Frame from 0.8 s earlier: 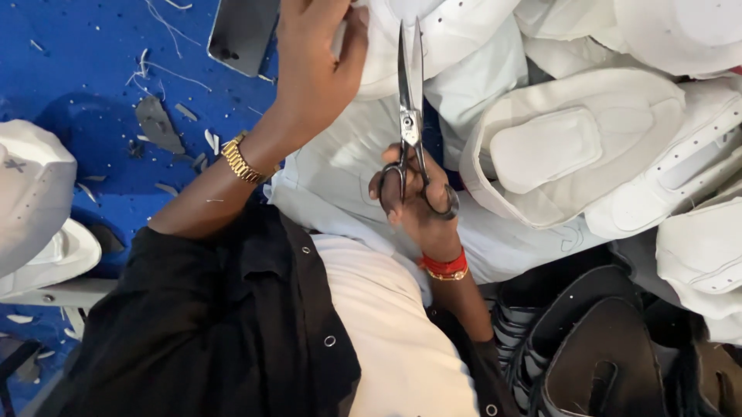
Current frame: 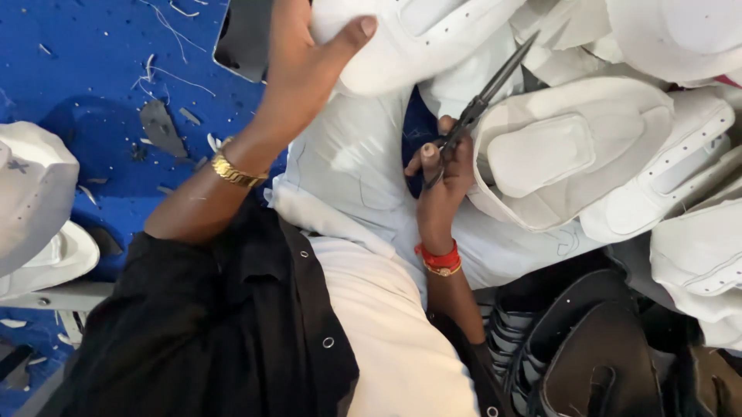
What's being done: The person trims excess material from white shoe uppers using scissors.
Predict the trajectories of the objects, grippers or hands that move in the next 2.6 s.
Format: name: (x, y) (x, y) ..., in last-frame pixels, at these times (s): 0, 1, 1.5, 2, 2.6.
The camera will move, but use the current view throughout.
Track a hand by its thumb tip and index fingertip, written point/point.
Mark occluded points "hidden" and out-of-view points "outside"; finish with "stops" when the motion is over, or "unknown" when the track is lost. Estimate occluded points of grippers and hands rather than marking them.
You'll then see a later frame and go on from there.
metal scissors with black handles: (470, 116) (449, 155) (414, 157) (406, 143) (394, 138)
white shoe upper: (412, 35) (435, 65) (448, 68) (443, 75) (438, 83)
left hand: (367, 30)/outside (392, 137)/(392, 107) (396, 77)/(400, 69) unknown
right hand: (427, 146)/(441, 121) (422, 209)/(424, 162) (422, 214)/(391, 176) (421, 199)/(381, 165) (414, 187)/(377, 164)

